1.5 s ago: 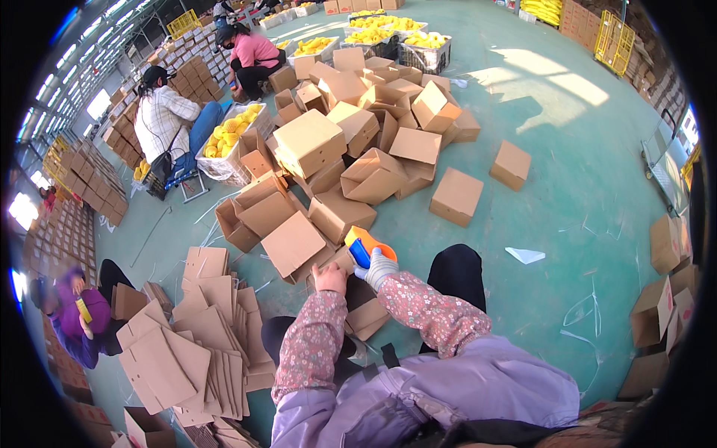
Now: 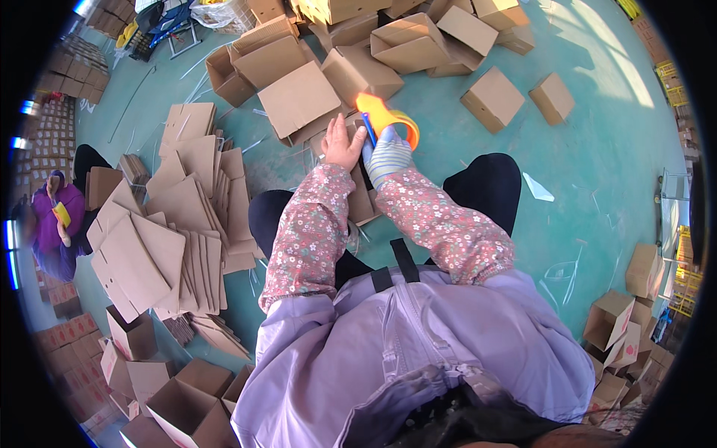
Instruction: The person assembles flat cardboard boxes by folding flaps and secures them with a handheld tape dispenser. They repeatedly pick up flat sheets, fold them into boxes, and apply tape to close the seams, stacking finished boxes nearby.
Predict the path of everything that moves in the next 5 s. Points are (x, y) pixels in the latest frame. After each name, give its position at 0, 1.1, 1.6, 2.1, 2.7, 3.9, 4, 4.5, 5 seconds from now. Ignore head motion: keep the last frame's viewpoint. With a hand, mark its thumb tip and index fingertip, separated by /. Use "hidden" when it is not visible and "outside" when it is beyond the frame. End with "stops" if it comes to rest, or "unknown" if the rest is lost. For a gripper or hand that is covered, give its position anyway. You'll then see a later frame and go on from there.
blue and orange tape dispenser: (383, 121) (436, 154) (426, 155) (419, 91) (370, 128) (364, 149) stops
brown cardboard box: (350, 168) (367, 159) (364, 157) (363, 154) (344, 159) (344, 159) (344, 159) (350, 161) (337, 163)
left hand: (359, 131)/(337, 115) (337, 138)/(323, 127) (341, 136)/(322, 124) (351, 134)/(331, 122) (327, 117)/(332, 118) (320, 117)/(322, 123) (324, 120)/(326, 126) (333, 134)/(326, 136) (344, 154)/(341, 129)
right hand: (367, 138)/(389, 129) (431, 155)/(432, 160) (424, 151)/(429, 160) (426, 97)/(420, 91) (381, 134)/(376, 124) (363, 147)/(387, 150) (364, 146)/(388, 151) (366, 143)/(384, 150) (363, 141)/(379, 148)

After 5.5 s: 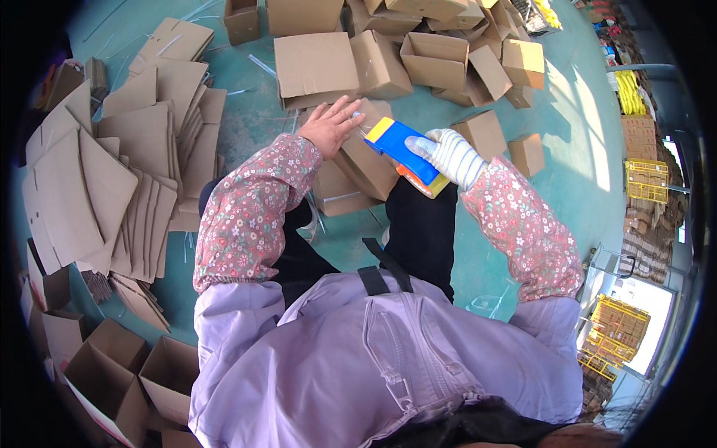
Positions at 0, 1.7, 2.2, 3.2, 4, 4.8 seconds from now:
blue and orange tape dispenser: (406, 156) (410, 207) (430, 242) (381, 209) (452, 106) (514, 164)
brown cardboard box: (365, 155) (388, 155) (381, 154) (378, 150) (409, 73) (436, 99)
left hand: (342, 136)/(362, 114) (376, 205)/(393, 161) (376, 194)/(394, 171) (368, 142)/(363, 113) (410, 92)/(411, 71) (414, 132)/(414, 101)
right hand: (405, 143)/(417, 153) (421, 206)/(422, 213) (440, 241)/(438, 239) (384, 203)/(392, 209) (467, 112)/(467, 109) (524, 177)/(525, 170)

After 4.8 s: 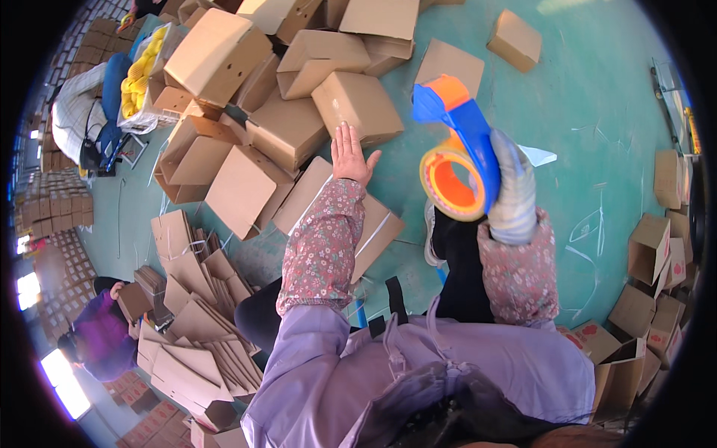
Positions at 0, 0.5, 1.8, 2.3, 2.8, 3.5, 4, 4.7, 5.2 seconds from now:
blue and orange tape dispenser: (457, 148) (457, 163) (471, 174) (441, 164) (396, 203) (385, 227) (373, 238) (374, 235) (362, 236)
brown cardboard box: (356, 109) (363, 115) (418, 134) outside outside stops
brown cardboard box: (185, 375) (185, 375) (185, 375) (185, 375) (185, 375) (179, 371) (185, 386) (303, 226) (321, 228)
left hand: (374, 150)/(345, 126) (367, 137)/(333, 119) (410, 132)/(414, 125) (212, 179)/(178, 150) (226, 378)/(219, 381) (202, 378)/(213, 396) (198, 401)/(197, 403) (339, 235)/(305, 220) (310, 193)/(278, 183)
right hand: (482, 158)/(485, 132) (504, 143)/(478, 139) (517, 164)/(490, 156) (484, 156)/(466, 147) (421, 184)/(415, 180) (397, 218)/(398, 204) (379, 229)/(379, 213) (378, 237)/(375, 221) (347, 251)/(354, 226)

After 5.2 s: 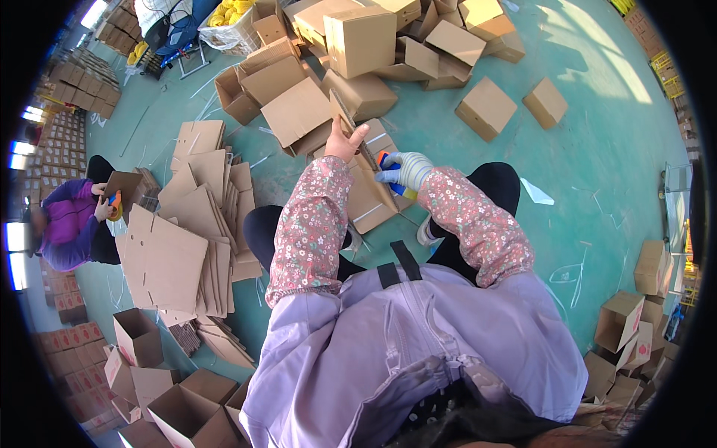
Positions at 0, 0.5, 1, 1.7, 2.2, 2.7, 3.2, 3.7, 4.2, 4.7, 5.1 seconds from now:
blue and orange tape dispenser: (393, 176) (394, 170) (407, 143) (400, 147) (397, 147) (404, 152) (401, 152) (405, 156) (407, 158) (415, 173) (396, 171)
brown cardboard box: (364, 157) (361, 149) (373, 164) (367, 171) (364, 168) (367, 168) (366, 174) stops
left hand: (368, 127)/(338, 119) (356, 126)/(335, 115) (353, 174)/(338, 152) (380, 214)/(373, 206) (380, 211)/(378, 202) (368, 160)/(364, 154) (365, 155)/(359, 152) (354, 136)/(347, 127) (367, 135)/(349, 122) (354, 143)/(340, 127) (352, 147)/(353, 131)
right hand: (379, 180)/(388, 169) (375, 169)/(383, 162) (393, 147)/(402, 148) (384, 157)/(390, 154) (381, 157)/(388, 156) (382, 160)/(389, 157) (383, 161)/(394, 158) (383, 163)/(392, 164) (376, 167)/(387, 169) (414, 162)/(417, 161) (395, 166)/(396, 163)

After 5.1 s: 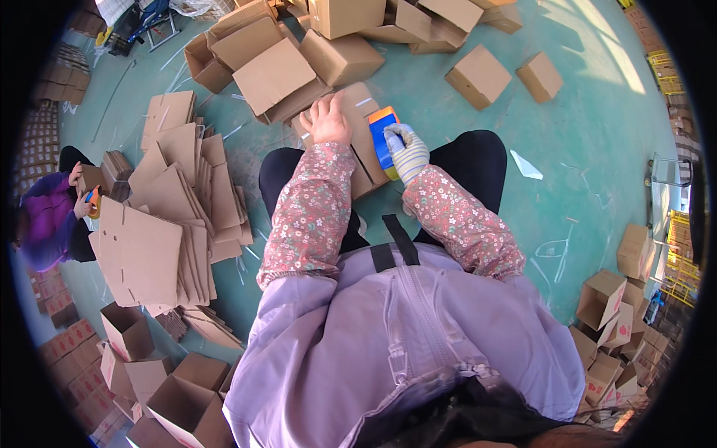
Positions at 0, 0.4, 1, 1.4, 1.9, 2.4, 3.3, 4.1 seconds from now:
blue and orange tape dispenser: (385, 140) (384, 140) (446, 123) (406, 104) (383, 106) (348, 123) (356, 133) (357, 138)
brown cardboard box: (356, 146) (352, 150) (362, 141) (358, 139) (354, 143) (335, 150) (335, 150) (347, 146)
left hand: (336, 113)/(337, 96) (353, 126)/(356, 107) (333, 113)/(315, 98) (342, 113)/(319, 103) (337, 118)/(331, 98) (282, 108)/(313, 107) (286, 101)/(292, 110) (319, 126)/(313, 121)
right hand: (385, 135)/(385, 131) (375, 147)/(383, 134) (457, 124)/(464, 105) (427, 108)/(433, 79) (402, 105)/(404, 81) (372, 118)/(364, 91) (370, 124)/(362, 113) (369, 134)/(361, 122)

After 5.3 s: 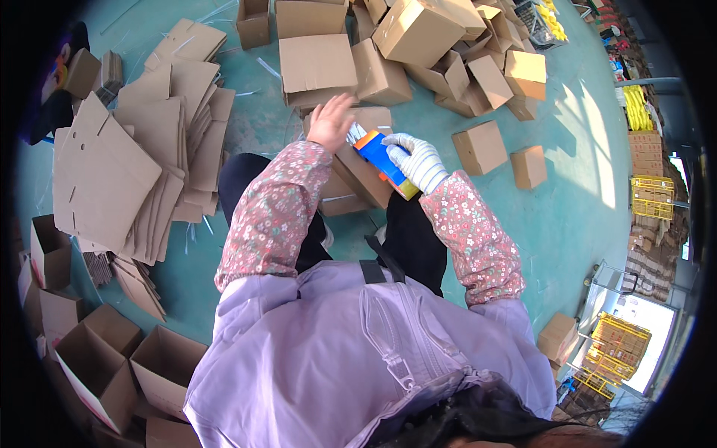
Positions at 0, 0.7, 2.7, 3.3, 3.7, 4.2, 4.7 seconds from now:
blue and orange tape dispenser: (384, 162) (410, 205) (383, 217) (473, 98) (413, 186) (394, 180) (403, 180)
brown cardboard box: (361, 166) (370, 158) (365, 154) outside hidden hidden hidden
flat cardboard box blank: (105, 177) (105, 177) (105, 177) (105, 177) (105, 177) (103, 170) (298, 82)
left hand: (347, 123)/(348, 104) (353, 131)/(361, 112) (374, 187)/(381, 174) outside (168, 153)/(157, 145) (126, 204)/(105, 224) (287, 132)/(274, 115)
right hand: (391, 153)/(386, 146) (422, 203)/(417, 195) (384, 204)/(385, 201) (491, 106)/(489, 99) (431, 172)/(429, 168) (410, 166)/(407, 162) (418, 171)/(416, 166)

